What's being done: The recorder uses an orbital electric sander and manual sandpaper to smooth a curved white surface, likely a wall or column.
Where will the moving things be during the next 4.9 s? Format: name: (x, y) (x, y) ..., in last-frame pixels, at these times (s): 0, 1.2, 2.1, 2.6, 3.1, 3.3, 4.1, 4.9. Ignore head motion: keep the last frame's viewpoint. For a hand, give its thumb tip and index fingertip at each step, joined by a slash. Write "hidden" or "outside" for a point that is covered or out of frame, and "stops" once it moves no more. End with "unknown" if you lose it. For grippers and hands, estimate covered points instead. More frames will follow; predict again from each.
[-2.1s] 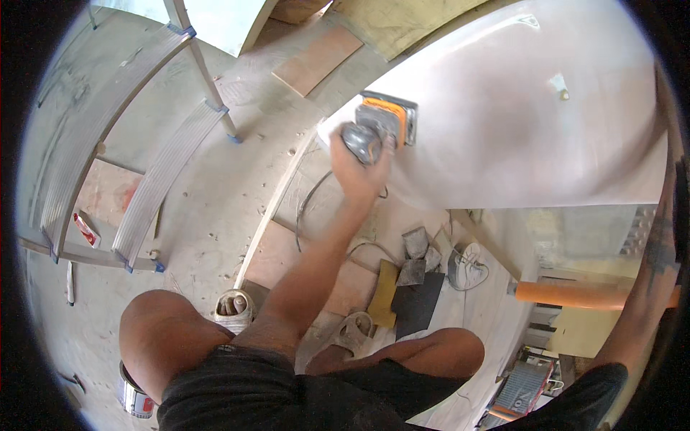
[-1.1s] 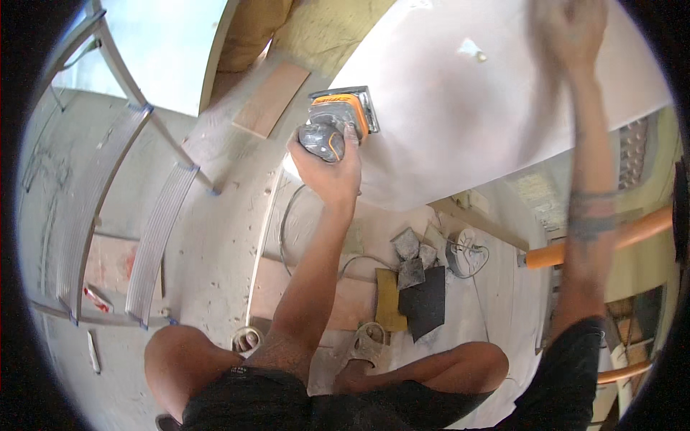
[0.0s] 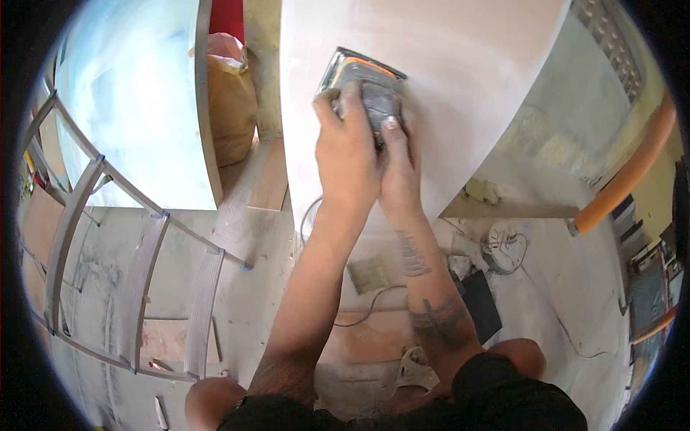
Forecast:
orange and gray electric sander: (364, 92) (463, 126) (411, 108) (468, 131) (400, 113) (462, 122) (462, 127) (454, 132)
left hand: (376, 122)/(345, 84) (281, 16)/(264, 12) (312, 59)/(283, 26) (310, 70)/(298, 30) (301, 62)/(296, 36) (297, 69)/(300, 42) (284, 56)/(281, 34) (300, 72)/(288, 36)
right hand: (386, 122)/(388, 101) (447, 133)/(489, 134) (400, 126)/(436, 104) (456, 137)/(495, 134) (388, 138)/(414, 110) (446, 127)/(484, 120) (452, 133)/(492, 127) (449, 138)/(489, 136)

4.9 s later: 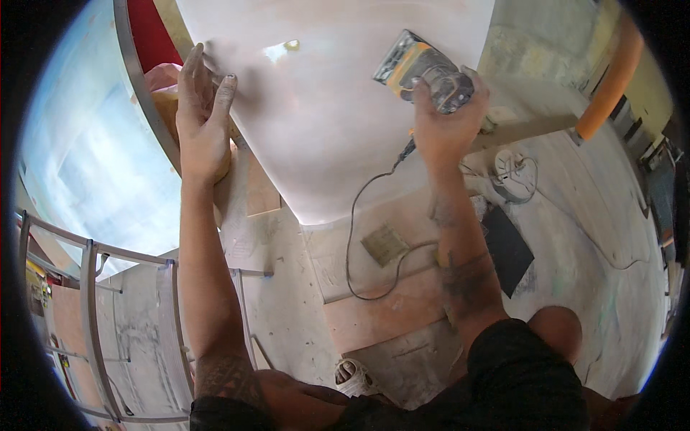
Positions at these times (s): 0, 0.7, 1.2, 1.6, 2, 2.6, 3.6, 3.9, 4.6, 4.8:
orange and gray electric sander: (424, 75) (362, 83) (273, 89) (357, 90) (375, 53) (377, 73) (367, 98) (419, 98) (349, 165) (375, 149)
left hand: (229, 77)/(204, 47) (223, 74)/(201, 50) (167, 81)/(191, 52) (192, 74)/(201, 53) (205, 71)/(198, 55) (281, 81)/(245, 44) (298, 101)/(249, 76) (283, 87)/(227, 73) (243, 112)/(237, 103) (245, 125)/(254, 124)
right hand: (421, 84)/(465, 69) (352, 106)/(379, 69) (277, 126)/(269, 85) (351, 112)/(377, 75) (370, 69)/(420, 38) (370, 94)/(403, 59) (361, 124)/(379, 88) (415, 107)/(453, 95) (346, 190)/(351, 172) (369, 167)/(388, 147)

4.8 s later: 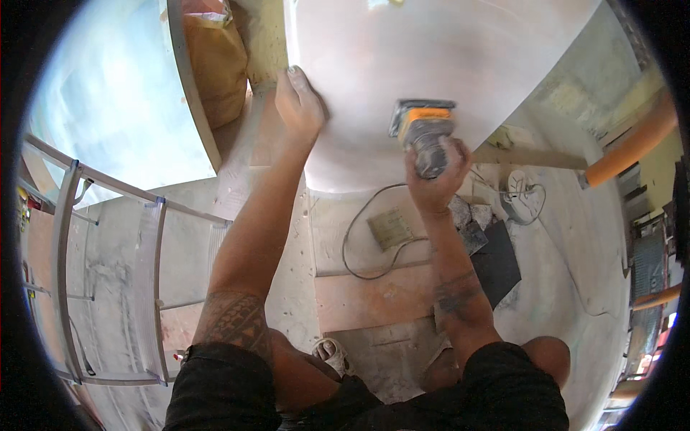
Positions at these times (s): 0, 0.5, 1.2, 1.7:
orange and gray electric sander: (425, 134) (362, 125) (354, 64) (386, 101)
left hand: (294, 67)/(300, 70) (286, 98)/(312, 100) (281, 100)/(305, 99) (255, 72)/(283, 80)
right hand: (412, 149)/(441, 136) (362, 154)/(375, 131) (346, 95)/(359, 53) (372, 125)/(399, 99)

